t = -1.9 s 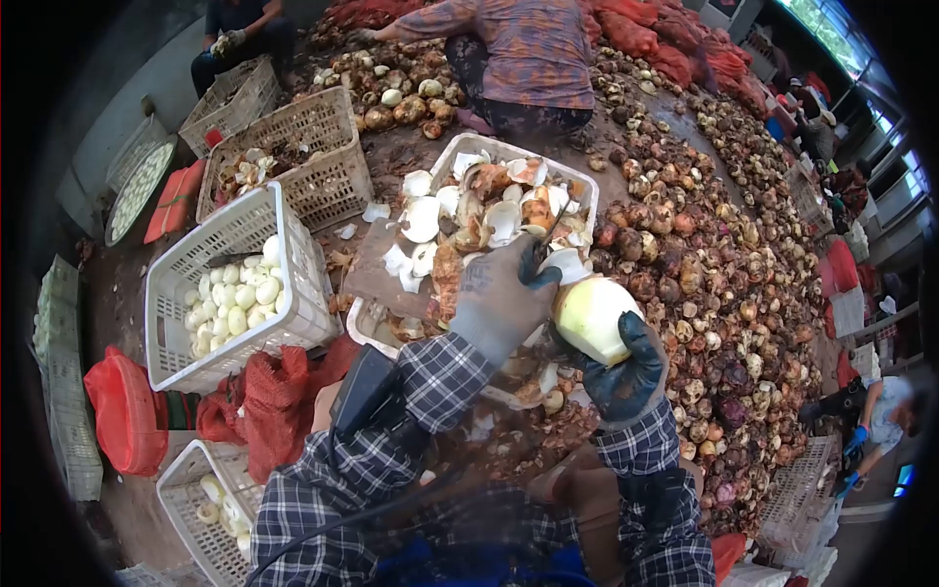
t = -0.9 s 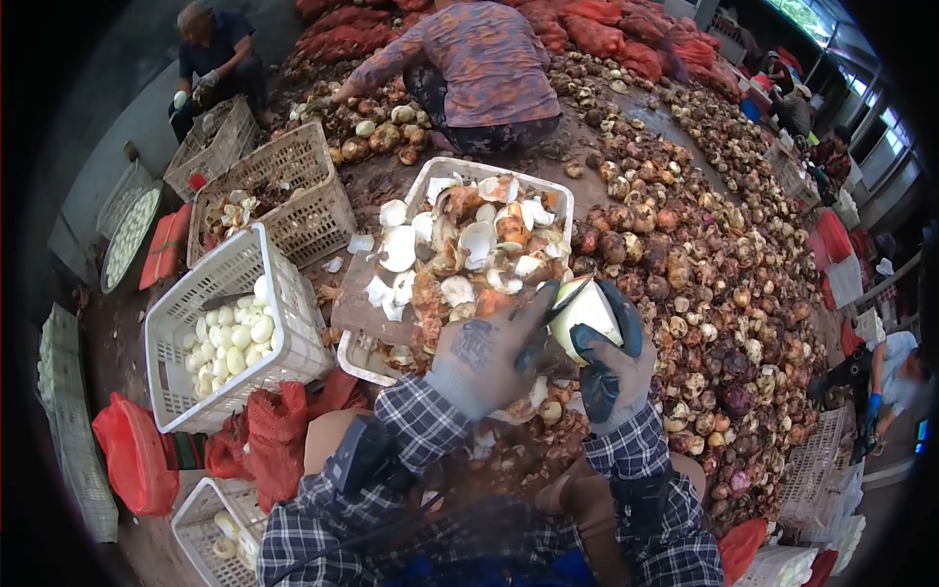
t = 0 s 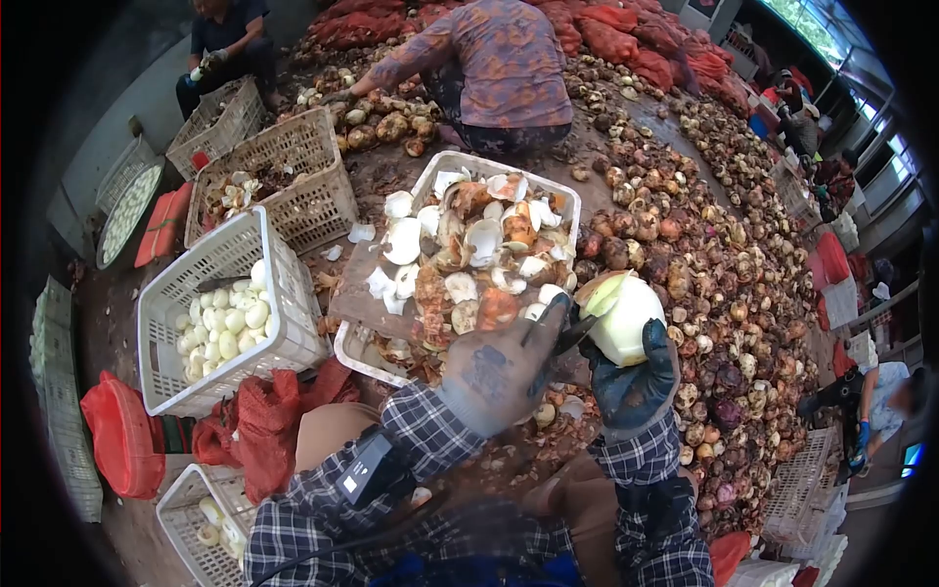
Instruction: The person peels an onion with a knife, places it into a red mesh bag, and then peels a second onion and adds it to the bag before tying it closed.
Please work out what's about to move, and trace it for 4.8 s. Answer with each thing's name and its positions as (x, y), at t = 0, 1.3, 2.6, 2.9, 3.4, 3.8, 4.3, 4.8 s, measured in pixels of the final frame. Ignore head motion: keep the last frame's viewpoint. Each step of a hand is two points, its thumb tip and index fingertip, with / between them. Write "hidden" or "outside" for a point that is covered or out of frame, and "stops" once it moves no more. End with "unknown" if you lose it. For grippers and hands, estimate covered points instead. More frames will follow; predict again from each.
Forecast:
knife with wooden handle: (559, 342) (509, 334) (566, 354) (526, 325) (568, 350) (536, 320) (555, 349) (536, 334)
large white onion: (624, 318) (595, 349) (635, 335) (630, 332) (636, 320) (603, 332) (625, 321) (622, 335)
left hand: (537, 372)/(555, 300) (519, 354)/(528, 301) (534, 385)/(555, 315) (545, 340)/(543, 299) (550, 381)/(555, 310) (549, 351)/(546, 279) (550, 378)/(557, 302) (547, 367)/(575, 311)
right hand: (649, 331)/(630, 298) (585, 383)/(611, 293) (664, 353)/(633, 286) (654, 354)/(645, 282) (676, 336)/(648, 297) (608, 361)/(632, 285) (651, 347)/(648, 291) (641, 351)/(633, 293)

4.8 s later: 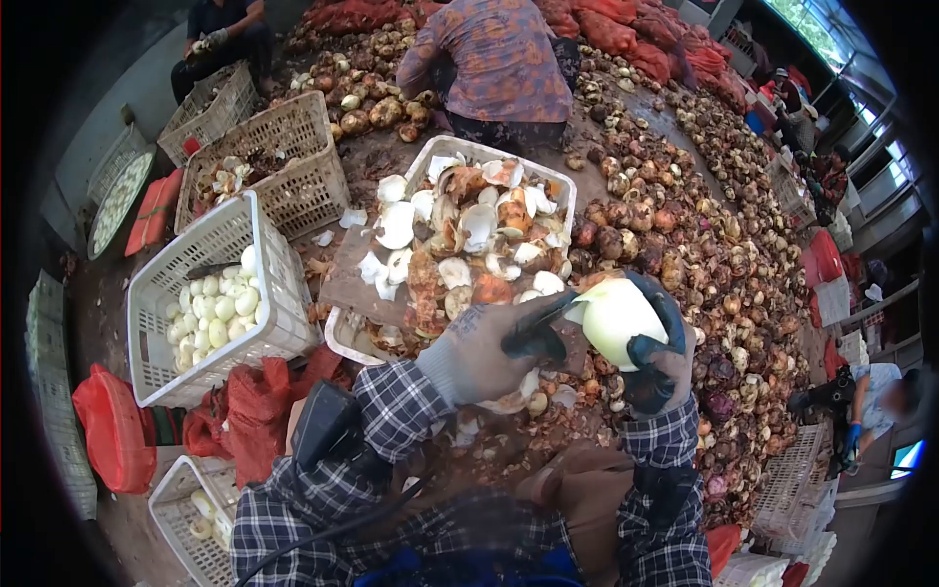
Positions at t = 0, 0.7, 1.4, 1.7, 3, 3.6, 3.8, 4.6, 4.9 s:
knife with wooden handle: (534, 320) (533, 318) (530, 299) (521, 300) (560, 334) (527, 330) (526, 327) (508, 306) (463, 286)
large white onion: (622, 323) (601, 328) (594, 331) (582, 331) (626, 321) (622, 337) (626, 326) (600, 336) (558, 319)
left hand: (545, 355)/(574, 297) (563, 345)/(562, 287) (555, 309)/(554, 304) (544, 308)/(542, 286) (541, 358)/(559, 296) (538, 352)/(529, 357) (540, 345)/(532, 352) (549, 301)/(547, 294) (507, 272)/(507, 275)
right hand: (643, 339)/(633, 280) (632, 327)/(600, 291) (637, 338)/(594, 283) (603, 344)/(586, 294) (665, 327)/(631, 277) (662, 338)/(618, 287) (679, 316)/(618, 285) (648, 343)/(592, 283) (575, 338)/(596, 282)

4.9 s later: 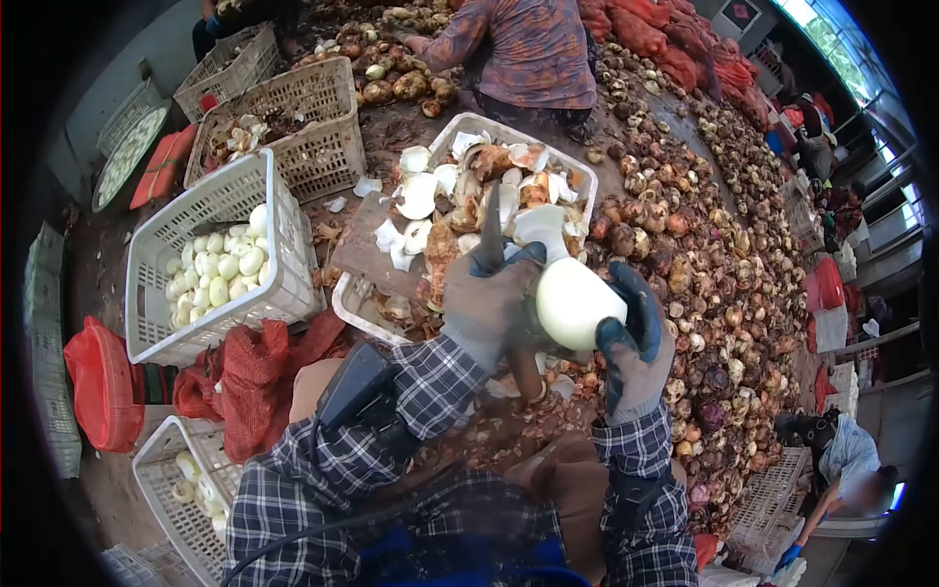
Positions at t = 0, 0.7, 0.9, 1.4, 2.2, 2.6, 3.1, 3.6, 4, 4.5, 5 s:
knife with wooden handle: (491, 261) (506, 264) (518, 275) (559, 320) (516, 244) (516, 272) (503, 278) (511, 298) (526, 277) (538, 274) (538, 272)
large white onion: (580, 305) (583, 333) (607, 316) (616, 311) (691, 316) (748, 586) outside hidden hidden hidden hidden
left hand: (539, 252)/(537, 255) (556, 266)/(550, 270) (546, 265)/(538, 228) (539, 337)/(556, 271) (543, 248)/(547, 259) (561, 267)/(557, 272) (546, 276)/(542, 277) (554, 274)/(554, 281) (548, 265)/(540, 279) (550, 271)/(540, 283) (561, 276)/(541, 285)
right hand: (602, 325)/(622, 272) (580, 356)/(591, 291) (627, 336)/(618, 277) (615, 337)/(643, 273) (765, 331)/(693, 273) outside/(769, 572) outside (750, 342)/(742, 336) (559, 351)/(566, 357) (573, 316)/(574, 309) (590, 324)/(605, 311)

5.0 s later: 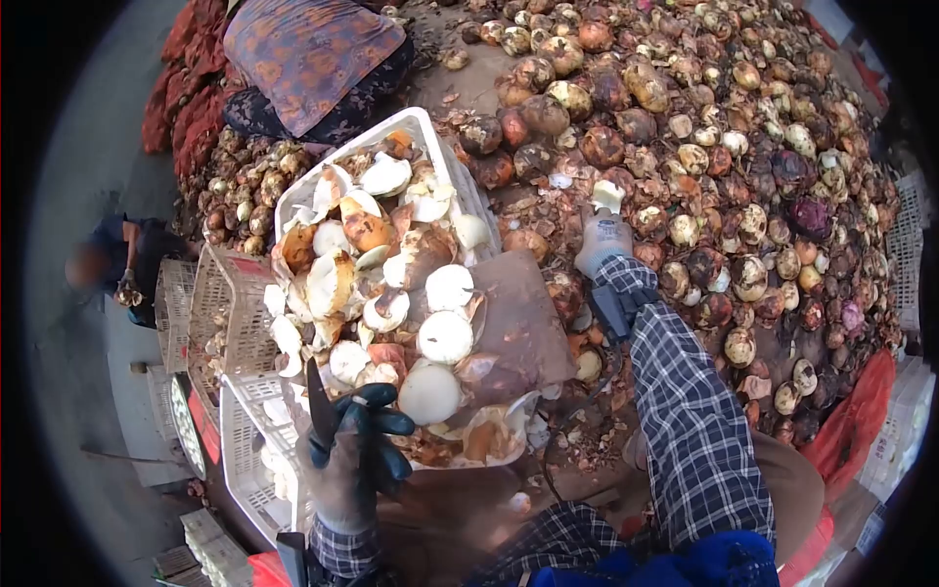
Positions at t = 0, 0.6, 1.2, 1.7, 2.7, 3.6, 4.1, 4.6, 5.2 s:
knife with wooden handle: (326, 429) (323, 417) (364, 377) (433, 417) (437, 555) (450, 441) (441, 432) (457, 411) (458, 409)
orange-skinned onion: (525, 247) (535, 249) (560, 256) (476, 381) (472, 405) (475, 372) (474, 374) (464, 406) (462, 430)
left hand: (346, 415)/(378, 396) (349, 403)/(371, 393) (392, 377)/(369, 338) (435, 416)/(439, 412) (454, 570)/(480, 546) (476, 469)/(441, 429) (470, 458)/(442, 429) (485, 451)/(457, 426) (477, 438)/(462, 416)
right hand: (586, 251)/(593, 216) (525, 242)/(524, 223) (582, 279)/(573, 210) (488, 418)/(471, 345) (491, 444)/(448, 346) (483, 418)/(475, 343) (481, 419)/(467, 337) (473, 451)/(455, 351) (456, 413)/(435, 361)

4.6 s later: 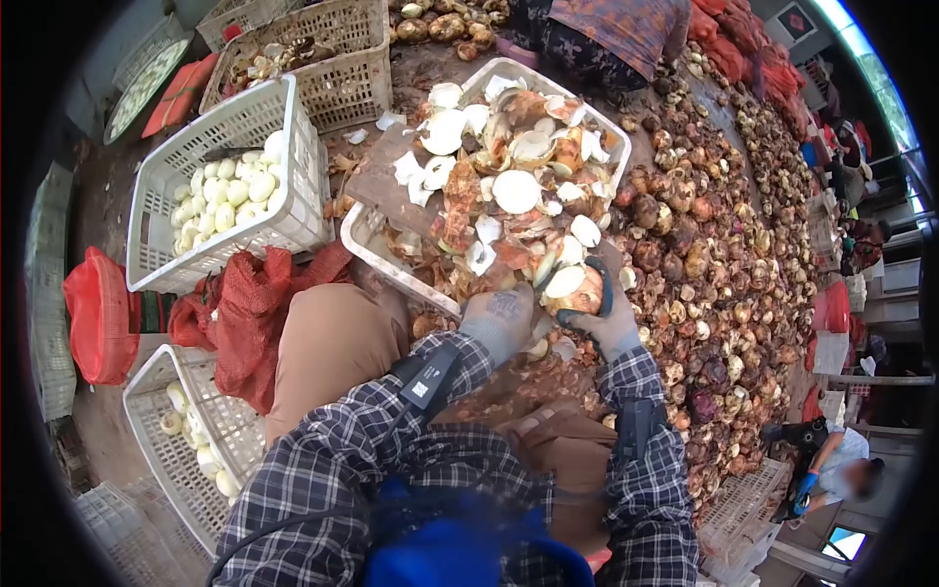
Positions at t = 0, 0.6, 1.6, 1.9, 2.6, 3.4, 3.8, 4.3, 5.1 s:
knife with wooden handle: (534, 291) (550, 290) (551, 311) (556, 311) (553, 305) (539, 295) (536, 283) (627, 243) (642, 258)
orange-skinned onion: (575, 291) (581, 299) (582, 293) (580, 290) (579, 286) (587, 288) (661, 274) (708, 276) (701, 290)
left hand: (527, 328)/(513, 300) (548, 315)/(537, 296) (546, 346)/(542, 320) (542, 342)/(540, 315) (546, 334)/(538, 303) (539, 327)/(529, 307) (555, 294)/(546, 282) (638, 289)/(637, 262) (632, 293)/(646, 253)
right hand: (564, 317)/(587, 263) (591, 288)/(611, 258) (620, 273)/(609, 266) (614, 273)/(603, 270) (607, 261)/(605, 258) (572, 307)/(620, 254) (706, 287)/(664, 248) (753, 304)/(717, 252) (738, 325)/(708, 253)

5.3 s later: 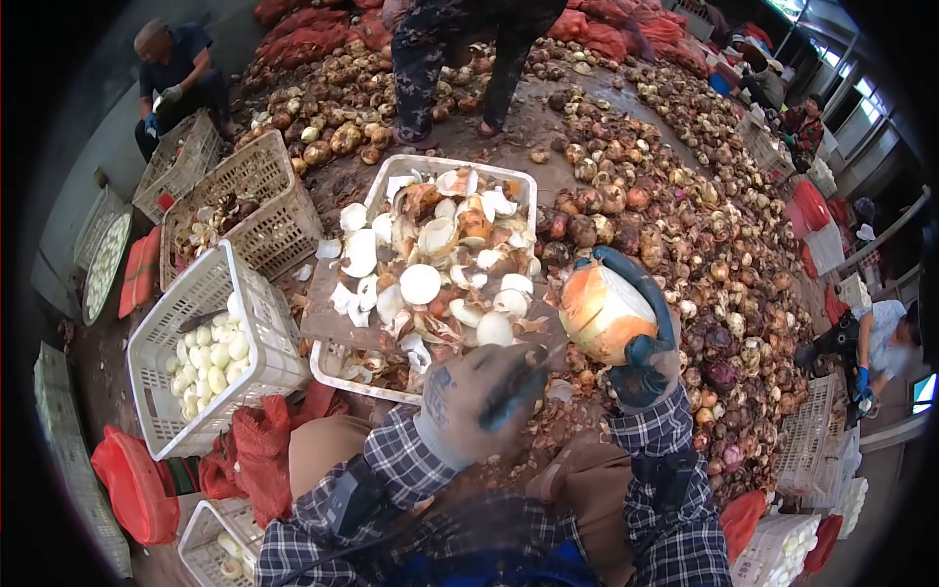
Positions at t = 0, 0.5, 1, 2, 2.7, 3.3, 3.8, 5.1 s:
knife with wooden handle: (528, 377) (544, 359) (525, 381) (531, 332) (519, 348) (530, 346) (517, 334) (450, 313)
orange-skinned onion: (607, 313) (594, 316) (631, 294) (595, 300) (601, 298) (593, 300) (584, 299) (581, 326)
left hand: (524, 400)/(533, 343) (532, 399)/(532, 344) (533, 408)/(534, 361) (513, 364)/(508, 314) (531, 375)/(517, 314) (506, 377)/(505, 312) (503, 375)/(495, 308) (462, 340)/(457, 310)
right hand: (651, 345)/(612, 266) (590, 365)/(612, 260) (688, 310)/(642, 255) (643, 297)/(604, 269) (647, 317)/(615, 267) (631, 317)/(606, 273) (569, 328)/(619, 261) (595, 342)/(575, 283)

